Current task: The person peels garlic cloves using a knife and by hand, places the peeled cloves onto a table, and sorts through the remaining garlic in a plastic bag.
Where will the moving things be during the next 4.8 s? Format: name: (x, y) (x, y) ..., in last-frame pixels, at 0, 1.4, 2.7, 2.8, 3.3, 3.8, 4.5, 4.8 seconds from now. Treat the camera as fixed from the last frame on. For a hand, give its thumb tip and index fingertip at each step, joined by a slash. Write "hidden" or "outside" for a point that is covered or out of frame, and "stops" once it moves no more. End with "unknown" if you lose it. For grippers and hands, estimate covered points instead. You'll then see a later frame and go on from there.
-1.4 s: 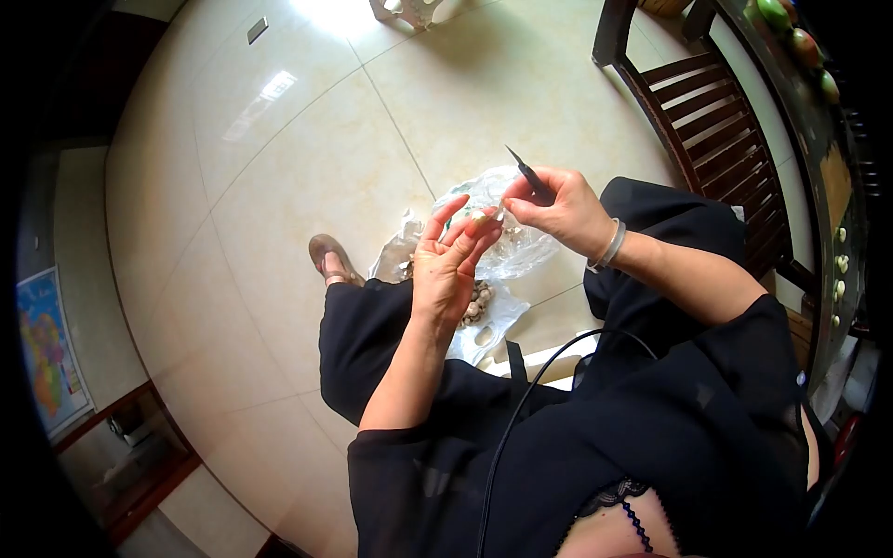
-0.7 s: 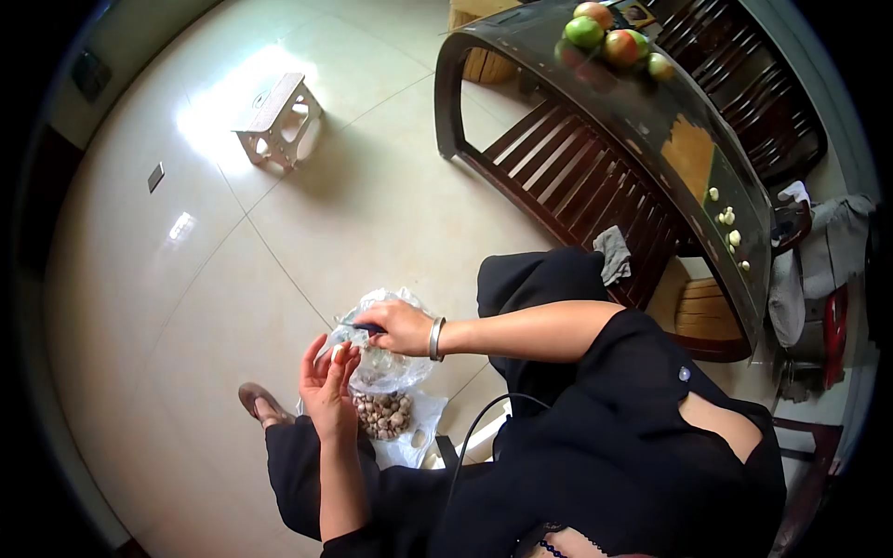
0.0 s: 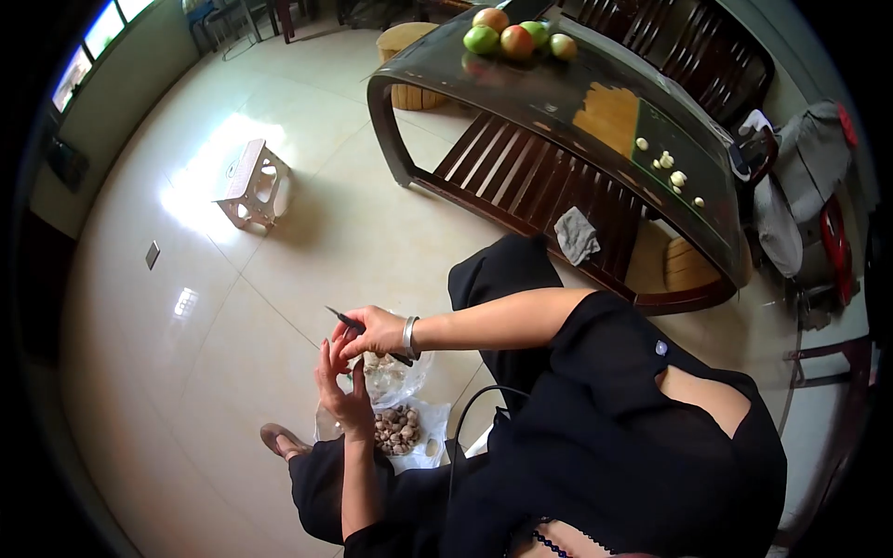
small dark-handled knife: (356, 326) (344, 309) (354, 323) stops
left hand: (355, 362)/(323, 342) (349, 434)/(350, 436) (353, 428)/(343, 429) (353, 429)/(344, 430) (351, 436)/(342, 432) (357, 431)/(349, 430) (342, 432)/(348, 428) (349, 431)/(346, 427)
right hand: (343, 357)/(339, 341) (338, 325)/(348, 326) (352, 342)/(364, 335) stops

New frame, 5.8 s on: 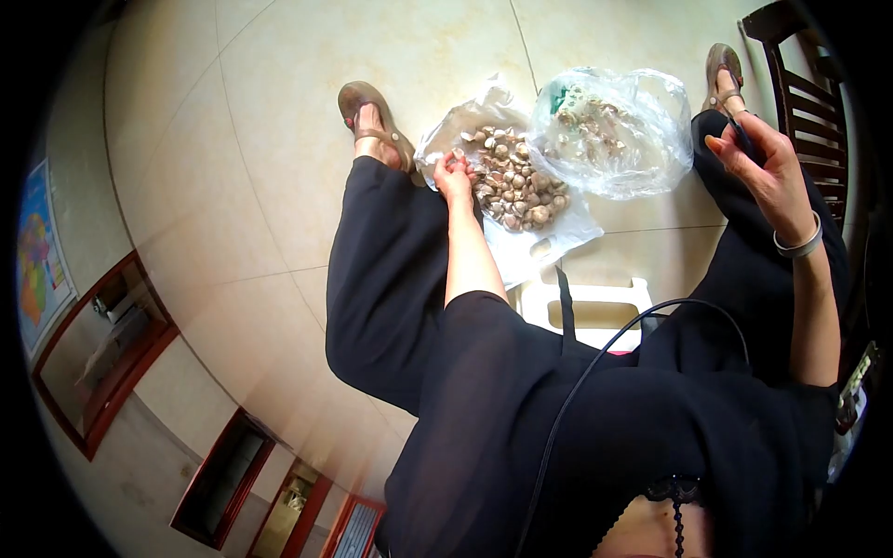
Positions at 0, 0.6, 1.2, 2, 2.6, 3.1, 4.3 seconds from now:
small dark-handled knife: (741, 137) (737, 137) (738, 137) (737, 137) (736, 137) (735, 135) (698, 201)
left hand: (464, 156)/(457, 152) (465, 179)/(461, 167) (466, 180)/(468, 173) (462, 194)/(466, 181) (479, 205)/(478, 200) (478, 199)/(481, 197) (664, 219)/(656, 190)
right hand: (718, 143)/(729, 152) (712, 146)/(722, 152) (713, 147)/(720, 150) (716, 147)/(722, 149) (714, 149)/(718, 149) (713, 146)/(717, 145) (687, 236)/(682, 219)

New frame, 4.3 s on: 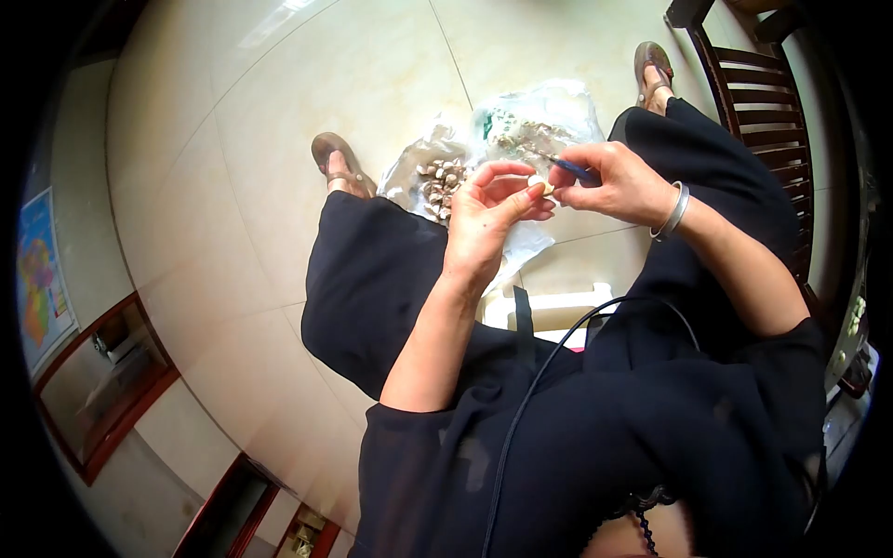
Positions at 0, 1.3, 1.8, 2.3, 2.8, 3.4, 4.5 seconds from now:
small dark-handled knife: (572, 169) (572, 157) (569, 150) (566, 145) (571, 137) (582, 133) (598, 132)
garlic clove: (539, 184) (552, 164) (555, 155) (552, 148) (557, 137) (560, 138) (558, 126)
left hand: (538, 190)/(532, 170) (552, 168)/(548, 164) (550, 156)/(550, 154) (542, 153)/(543, 151) (552, 150)/(554, 142) (571, 159)/(550, 138) (551, 132)/(542, 131)
right hand: (565, 199)/(565, 189) (583, 180)/(567, 154) (578, 164)/(576, 153) (574, 158)/(570, 149) (578, 151)/(571, 134) (584, 146)/(565, 128) (584, 137)/(578, 133)

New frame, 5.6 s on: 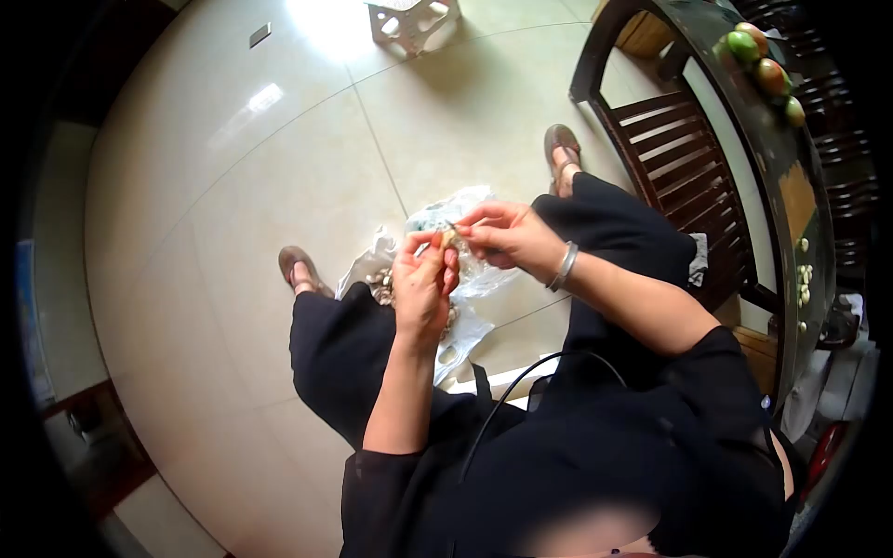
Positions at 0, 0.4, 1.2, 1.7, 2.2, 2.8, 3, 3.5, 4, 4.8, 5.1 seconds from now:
small dark-handled knife: (480, 229) (479, 223) (470, 242) (468, 241) (481, 231) (486, 226) (487, 224) (492, 220) (486, 233) (479, 257) (498, 251)
garlic clove: (448, 234) (442, 238) (440, 242) (441, 242) (443, 246) (449, 244) (450, 242) (444, 239) (444, 246) (448, 260) (449, 266)
left hand: (437, 238)/(438, 236) (434, 236)/(441, 220) (432, 244)/(435, 230) (431, 246)/(436, 233) (434, 244)/(440, 238) (442, 246)/(445, 239) (444, 246)/(448, 237) (430, 241)/(442, 235) (425, 237)/(443, 247) (437, 237)/(449, 241) (445, 242)/(457, 254)
right hand: (468, 232)/(458, 230) (473, 223)/(463, 223) (458, 256)/(464, 255) (460, 253)/(470, 260) (457, 246)/(454, 242) (460, 244)/(460, 242) (462, 243)/(462, 243) (463, 236)/(465, 230) (464, 245)/(457, 231) (470, 260)/(461, 251) (478, 264)/(463, 259)

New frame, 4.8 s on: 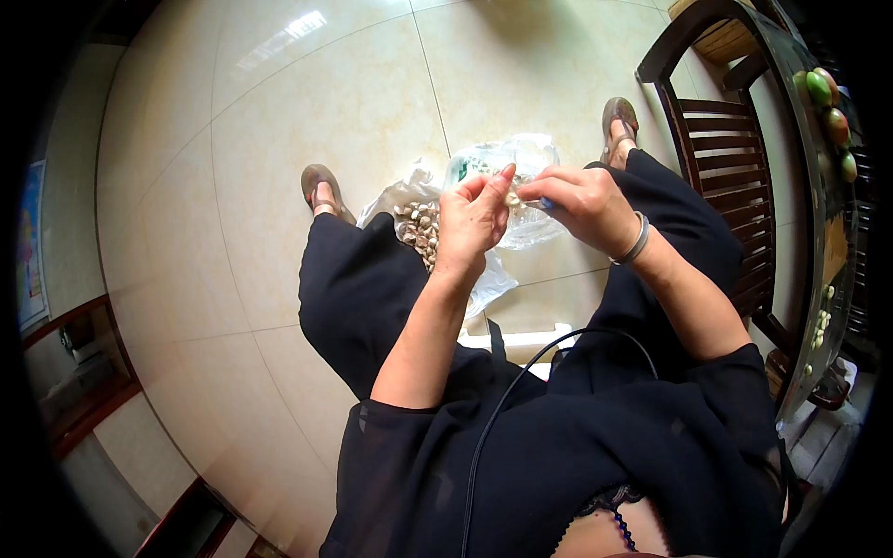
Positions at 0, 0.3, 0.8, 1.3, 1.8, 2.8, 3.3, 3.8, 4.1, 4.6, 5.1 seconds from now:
small dark-handled knife: (548, 204) (571, 202) (572, 213) (555, 205) (571, 213) (571, 179) (567, 184) (568, 186) (572, 179) (577, 173) (561, 164)
garlic clove: (512, 199) (512, 206) (511, 209) (513, 204) (510, 209) (523, 201) (520, 200) (523, 202) (527, 203) (523, 187) (522, 178)
left hand: (505, 172)/(515, 180) (511, 180)/(520, 196) (510, 184)/(521, 191) (510, 173)/(517, 192) (511, 179)/(519, 191) (516, 172)/(520, 202) (513, 173)/(517, 199) (516, 175)/(523, 200) (521, 176)/(525, 203) (508, 171)/(526, 182) (507, 179)/(516, 163)
right hand: (537, 204)/(530, 192) (544, 211)/(531, 202) (543, 219)/(534, 210) (541, 205)/(535, 192) (542, 220)/(535, 212) (543, 190)/(551, 183) (539, 199)/(532, 195) (538, 203)/(537, 199) (542, 200)/(541, 198) (545, 188)/(554, 192) (557, 172)/(548, 179)

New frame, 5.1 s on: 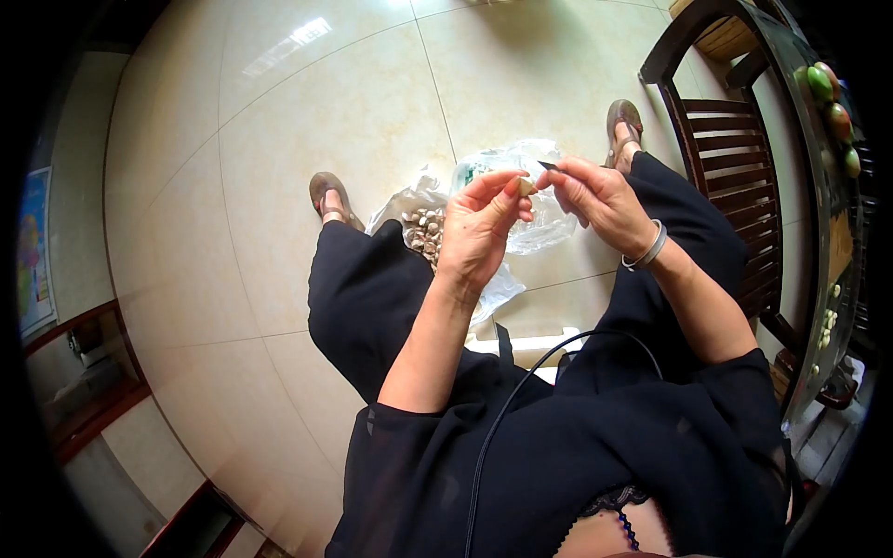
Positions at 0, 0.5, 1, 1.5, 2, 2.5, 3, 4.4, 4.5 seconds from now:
small dark-handled knife: (562, 172) (560, 180) (560, 184) (556, 191) (552, 194) (552, 198) (548, 198) (579, 182) (578, 182)
left hand: (510, 187)/(519, 171) (532, 197)/(531, 177) (535, 202)/(536, 184) (536, 207)/(537, 188) (533, 200)/(528, 169) (521, 199)/(528, 178) (502, 183)/(495, 160) (516, 192)/(508, 173) (517, 194)/(513, 176)
right hand: (559, 179)/(550, 186) (549, 188)/(556, 188) (548, 193)/(555, 197) (547, 195)/(548, 204) (538, 207)/(558, 200) (537, 211)/(560, 204) (535, 214)/(557, 204) (546, 186)/(542, 185) (543, 185)/(541, 186)

